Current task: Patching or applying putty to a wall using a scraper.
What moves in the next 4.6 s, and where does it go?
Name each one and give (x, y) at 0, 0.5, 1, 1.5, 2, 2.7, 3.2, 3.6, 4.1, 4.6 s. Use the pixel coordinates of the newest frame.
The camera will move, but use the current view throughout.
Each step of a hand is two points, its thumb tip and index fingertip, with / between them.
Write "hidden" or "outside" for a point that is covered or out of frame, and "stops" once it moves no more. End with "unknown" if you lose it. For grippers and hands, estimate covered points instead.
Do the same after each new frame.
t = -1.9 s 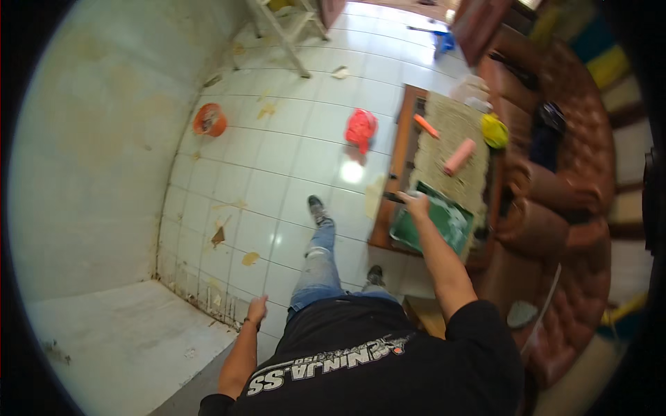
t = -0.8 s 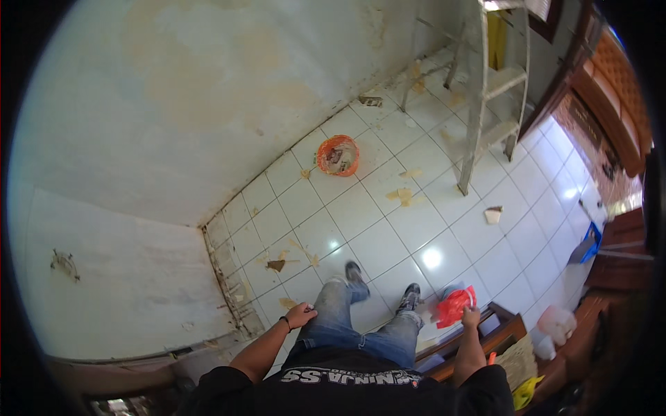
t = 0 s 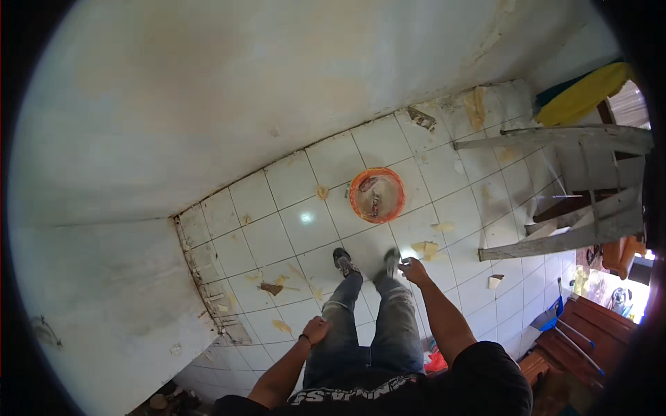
metal putty knife with dark handle: (376, 204) (376, 204) (375, 199) (388, 206) (392, 214) (398, 209) (391, 202) (384, 204) (385, 200) (412, 181)
wide red plastic scraper: (367, 184) (367, 184) (367, 184) (371, 188) (367, 185) (373, 208) (356, 192) (356, 186) (365, 186) (367, 181)
left hand: (327, 326)/(322, 324) (323, 271)/(317, 263) (360, 183)/(368, 185) (366, 183)/(371, 183) (368, 180)/(369, 183) (365, 215)/(368, 213) (350, 202)/(356, 198) (351, 198)/(353, 196) (348, 203)/(354, 194) (353, 196)/(360, 195)
right hand: (396, 269)/(401, 264) (362, 217)/(373, 212) (367, 215)/(378, 208) (383, 221)/(391, 216) (391, 235)/(396, 230) (397, 222)/(399, 212) (405, 222)/(403, 210) (390, 221)/(388, 224) (389, 207)/(387, 209) (425, 207)/(418, 197)

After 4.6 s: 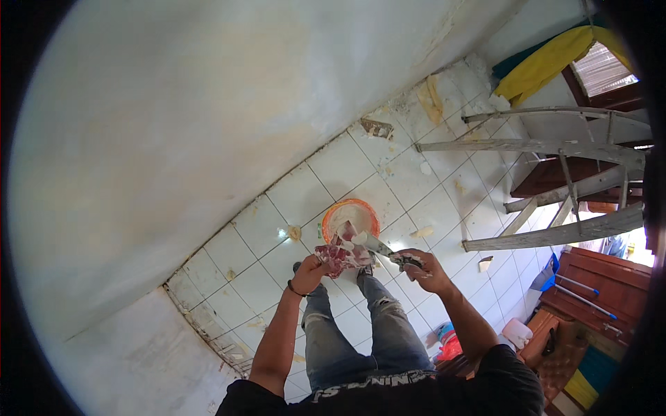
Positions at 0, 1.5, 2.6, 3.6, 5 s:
metal putty knife with dark handle: (387, 253) (407, 249) (434, 216) (414, 301) (385, 250)
wide red plastic scraper: (341, 251) (343, 259) (374, 268) (376, 294) (317, 262)
left hand: (332, 265)/(337, 260) (304, 286)/(330, 251) (332, 292)/(356, 260) (324, 315)/(362, 280) (312, 283)/(316, 274)
right hand: (405, 268)/(396, 258) (433, 284)/(417, 264) (441, 280)/(446, 239) (449, 305)/(411, 312) (387, 262)/(392, 246)

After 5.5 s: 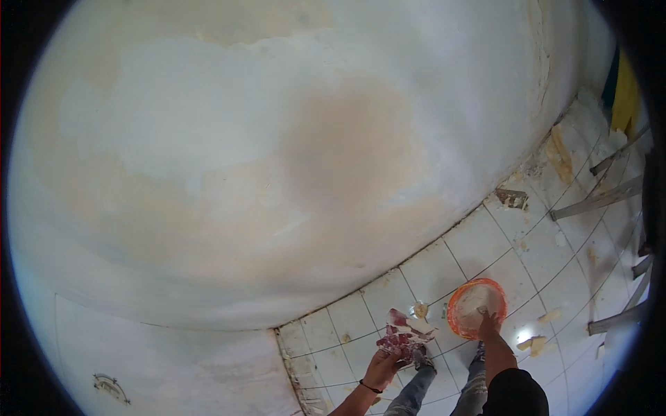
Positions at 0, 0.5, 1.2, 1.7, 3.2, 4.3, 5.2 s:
metal putty knife with dark handle: (484, 312) (491, 339) hidden hidden hidden hidden hidden
wide red plastic scraper: (405, 336) (412, 329) (392, 163) (303, 128) (300, 87) hidden outside
left hand: (400, 349)/(406, 340) (408, 346)/(411, 333) (369, 336)/(379, 342) (348, 378)/(343, 382) (351, 387)/(351, 385) (358, 363)/(361, 368) (359, 362)/(364, 365)
right hand: (481, 320)/(492, 307) (421, 362)/(430, 341) (377, 198)/(381, 167) (297, 174)/(300, 157) (293, 119)/(302, 110) outside outside

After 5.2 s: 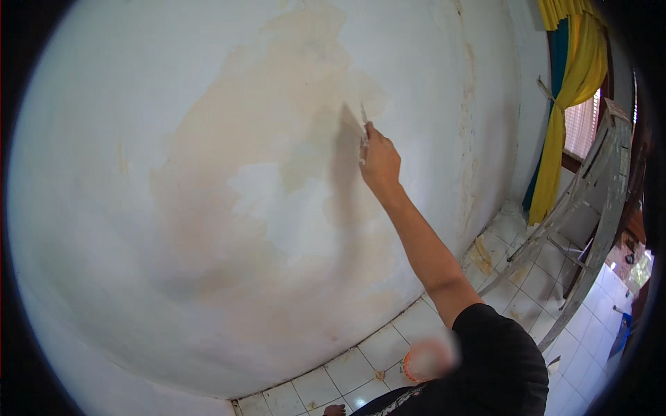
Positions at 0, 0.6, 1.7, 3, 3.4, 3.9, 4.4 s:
wide red plastic scraper: (364, 130) (363, 138) (260, 200) (153, 164) (160, 153) (148, 177) (166, 172)
left hand: (345, 400)/(350, 403) (337, 414)/outside (355, 403)/(361, 403) unknown
right hand: (362, 144)/(367, 128) (360, 153)/(361, 139) (273, 213)/(261, 199) (169, 178)/(154, 167) (175, 166)/(172, 160) (164, 189)/(156, 178) (183, 184)/(179, 178)

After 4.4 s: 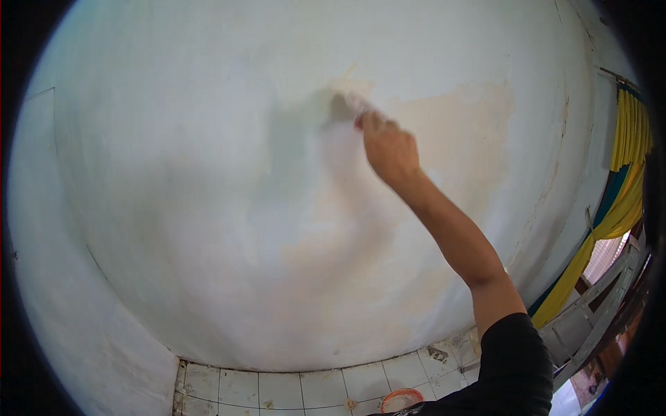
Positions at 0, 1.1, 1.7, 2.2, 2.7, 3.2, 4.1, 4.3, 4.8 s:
wide red plastic scraper: (361, 108) (367, 74) (349, 116) (336, 156) (353, 101) (354, 83) (374, 323) (384, 353) (402, 374)
left hand: outside outside outside outside outside outside (270, 282)/(252, 258) (285, 216)/(268, 195) (265, 291)/(246, 283)
right hand: (372, 132)/(369, 124) (372, 109)/(367, 103) (368, 131)/(358, 128) (346, 170)/(342, 160) (355, 128)/(350, 108) (359, 102)/(354, 91) (387, 321)/(381, 321) (396, 352)/(392, 352) (409, 375)/(406, 374)

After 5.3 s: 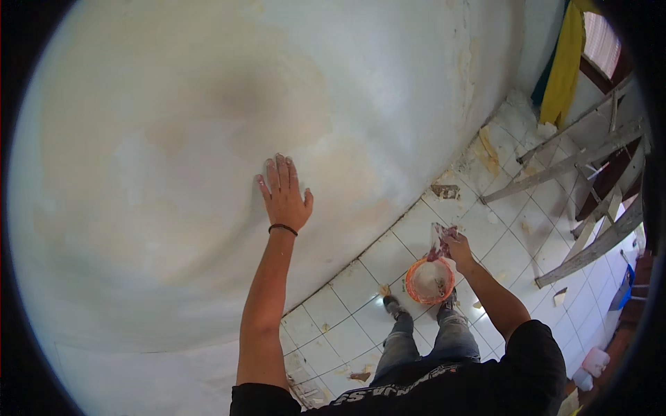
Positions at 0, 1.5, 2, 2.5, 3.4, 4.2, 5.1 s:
metal putty knife with dark handle: hidden hidden (439, 280) (439, 280) (439, 280) (422, 282) (435, 290)
wide red plastic scraper: (441, 241) (432, 91) (408, 100) (421, 92) (424, 290) (408, 304) (409, 309)
left hand: (303, 190)/(285, 162) (373, 280)/(364, 257) (406, 280)/(393, 260) (411, 279)/(399, 260) (417, 296)/(420, 299) (406, 305)/(402, 305) (399, 307)/(400, 306)
right hand: (444, 237)/(442, 239) (422, 100)/(426, 93) (401, 116)/(411, 99) (412, 109)/(422, 92) (431, 289)/(432, 290) (428, 290)/(429, 285) (445, 292)/(438, 291)

